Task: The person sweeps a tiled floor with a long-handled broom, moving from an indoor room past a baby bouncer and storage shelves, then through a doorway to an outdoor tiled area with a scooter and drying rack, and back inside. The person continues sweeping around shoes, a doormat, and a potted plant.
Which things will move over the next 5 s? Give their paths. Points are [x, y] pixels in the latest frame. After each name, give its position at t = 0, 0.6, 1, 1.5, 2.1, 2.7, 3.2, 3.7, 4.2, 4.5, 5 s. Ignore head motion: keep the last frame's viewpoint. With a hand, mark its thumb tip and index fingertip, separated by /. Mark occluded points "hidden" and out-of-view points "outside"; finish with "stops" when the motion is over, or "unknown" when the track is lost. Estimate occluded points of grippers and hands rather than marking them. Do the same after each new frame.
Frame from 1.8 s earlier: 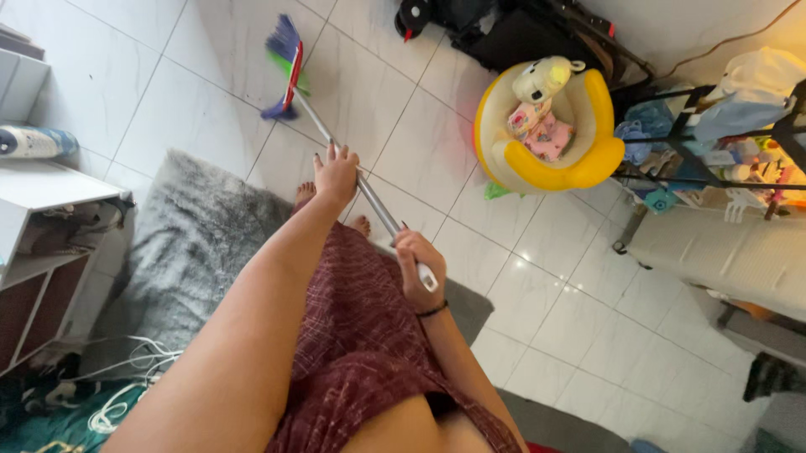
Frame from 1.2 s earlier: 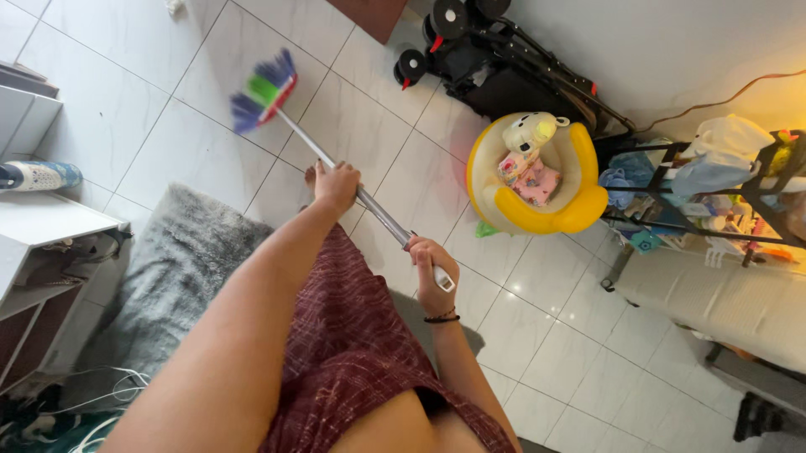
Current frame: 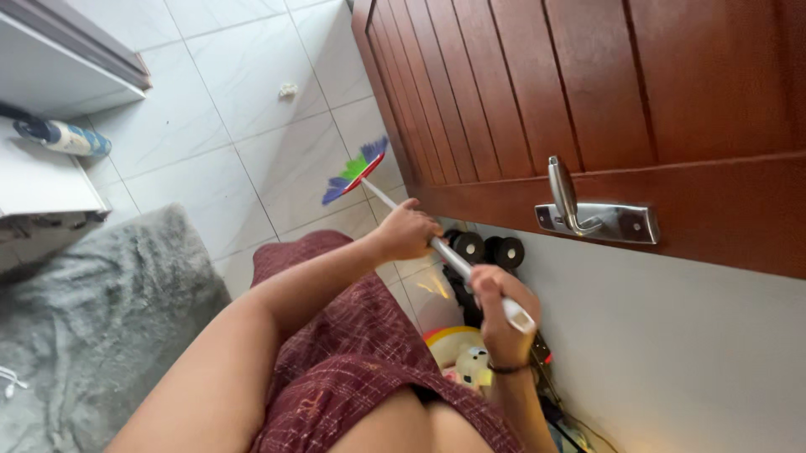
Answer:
long-handled broom with purple and green bristles: [401, 214] [328, 46] [236, 11] [162, 135] [205, 106] [188, 135] [150, 128] [131, 126] [128, 78] [140, 31] [124, 149]
left hand: [432, 245]/[428, 241] [361, 89]/[357, 69] [318, 56]/[314, 43] [237, 135]/[235, 139] [247, 105]/[249, 107] [230, 129]/[230, 127] [208, 126]/[211, 122] [183, 140]/[186, 134] [196, 106]/[203, 102] [203, 63]/[206, 58] [181, 149]/[184, 144]
right hand: [483, 277]/[477, 295] [410, 93]/[419, 128] [388, 68]/[431, 90] [247, 19]/[284, 40] [241, 153]/[257, 142] [206, 142]/[225, 140] [160, 129]/[183, 133] [139, 49]/[165, 66] outside/[173, 14] [131, 1]/[159, 16] [151, 31]/[162, 60]

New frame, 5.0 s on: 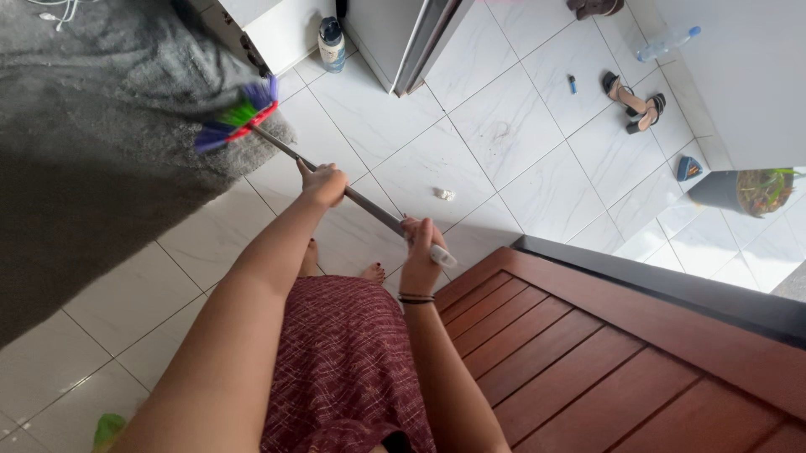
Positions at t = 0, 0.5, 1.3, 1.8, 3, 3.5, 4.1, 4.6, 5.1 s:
long-handled broom with purple and green bristles: [321, 176] [353, 185] [304, 268] [393, 246] [419, 275] [568, 252] [636, 196] [585, 157] [598, 92]
crumpled white tissue: [445, 194] [445, 194] [445, 194] [445, 194] [445, 194] [628, 163] [545, 173] stops
left hand: [340, 196]/[346, 196] [378, 205]/[380, 206] [342, 275]/[341, 275] [413, 250]/[420, 250] [432, 281]/[438, 280] [551, 292]/[550, 281] [604, 246]/[602, 243] [564, 186]/[555, 189] [569, 134]/[565, 141]
right hand: [433, 221]/[411, 231] [489, 242]/[468, 257] [387, 318]/[396, 340] [405, 341]/[418, 361] [492, 348]/[489, 334] [620, 371]/[619, 358] [667, 296]/[667, 294] [634, 187]/[631, 185] [688, 148]/[678, 147]

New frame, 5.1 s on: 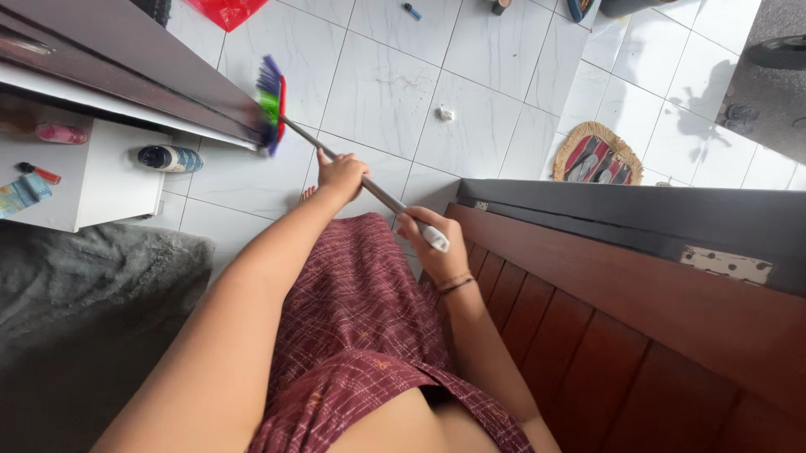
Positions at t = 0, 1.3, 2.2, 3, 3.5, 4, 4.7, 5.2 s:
long-handled broom with purple and green bristles: [340, 164] outside outside outside outside outside outside outside
red plastic bag: [227, 11] [227, 11] outside outside outside outside outside outside
left hand: [371, 173]/[373, 179] [391, 10]/[394, 16] outside outside outside outside outside outside
right hand: [405, 220]/[403, 215] outside outside outside outside outside outside outside

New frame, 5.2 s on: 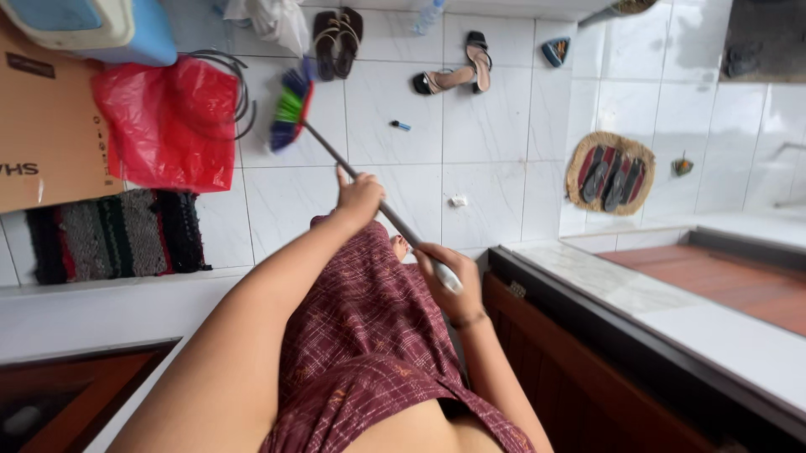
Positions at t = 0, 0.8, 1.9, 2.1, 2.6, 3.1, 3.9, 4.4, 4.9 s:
long-handled broom with purple and green bristles: [356, 180] [560, 222] [635, 89] [646, 53] [637, 16] [649, 9] [666, 20] [616, 42] [609, 98]
left hand: [382, 199]/[386, 207] [552, 257]/[562, 254] [606, 139]/[606, 130] [614, 111]/[616, 107] [608, 81]/[609, 78] [602, 82]/[607, 75] [614, 84]/[622, 77] [567, 85]/[574, 87] [561, 119]/[567, 126]
right hand: [422, 254]/[422, 248] [657, 308]/[657, 306] [771, 102]/[765, 110] [790, 36]/[788, 44] outside outside [776, 31]/[779, 34] [672, 57]/[669, 56] [648, 127]/[648, 123]

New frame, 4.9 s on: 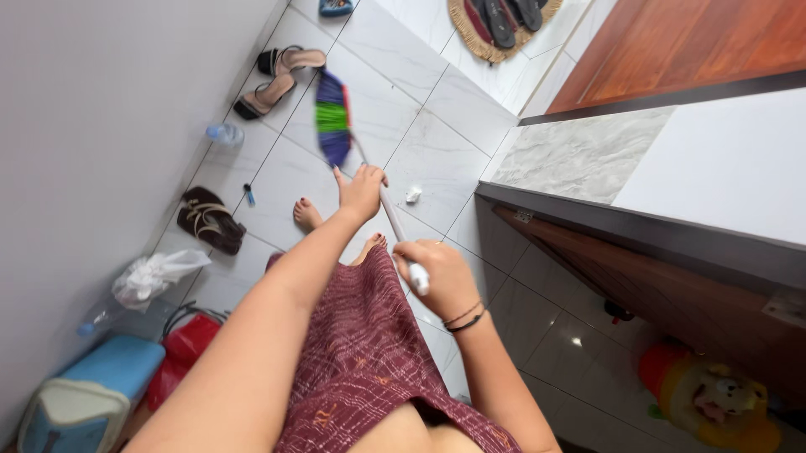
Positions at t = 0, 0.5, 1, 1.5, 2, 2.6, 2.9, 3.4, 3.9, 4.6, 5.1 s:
long-handled broom with purple and green bristles: [371, 179] [416, 235] [469, 264] [425, 246] [494, 97] [467, 137] [450, 153] [472, 326] [494, 241] [567, 144] [621, 41]
crumpled white tissue: [413, 194] [413, 194] [413, 194] [459, 180] hidden hidden hidden hidden hidden outside outside
left hand: [373, 183]/[384, 179] [436, 244]/[424, 238] [462, 315]/[456, 299] [402, 260]/[405, 262] [471, 122]/[471, 126] [443, 171]/[444, 168] [423, 186]/[425, 182] [446, 360]/[451, 365] [465, 249]/[470, 257] [524, 185]/[532, 194] [582, 111]/[591, 116]
right hand: [401, 259]/[398, 253] [490, 327]/[489, 314] [505, 450]/[514, 436] [435, 308]/[435, 305] [495, 212]/[495, 208] [445, 226]/[447, 223] [418, 234]/[421, 230] outside [519, 283]/[516, 281] [621, 169]/[621, 169] [696, 107]/[695, 104]

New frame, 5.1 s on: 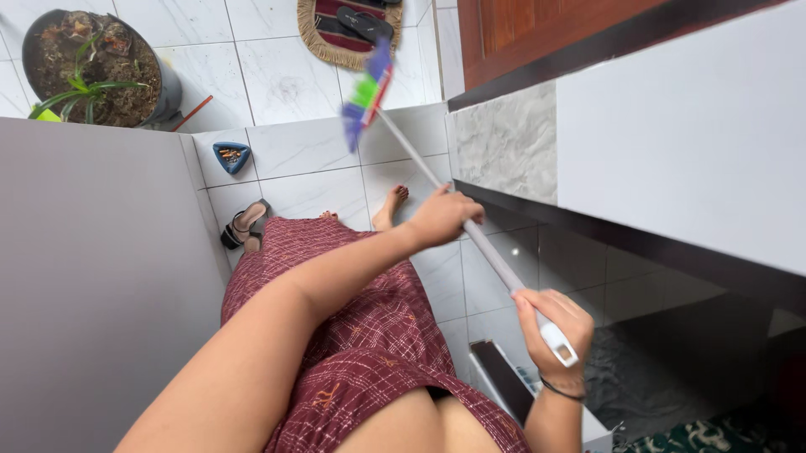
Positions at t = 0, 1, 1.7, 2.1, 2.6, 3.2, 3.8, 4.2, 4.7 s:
long-handled broom with purple and green bristles: [441, 191] [324, 54] [345, 171] [333, 131] [311, 58] [263, 111] [204, 108] outside [274, 68]
left hand: [461, 225]/[471, 223] [366, 64]/[364, 55] [352, 137]/[352, 128] [359, 88]/[359, 74] [342, 13]/[345, 12] [275, 72]/[278, 68] [216, 73]/[215, 62] outside [288, 16]/[302, 27]
right hand: [517, 294]/[514, 292] [445, 1]/outside [387, 120]/[378, 122] [395, 24]/[393, 28] outside [298, 43]/[295, 42] outside outside outside

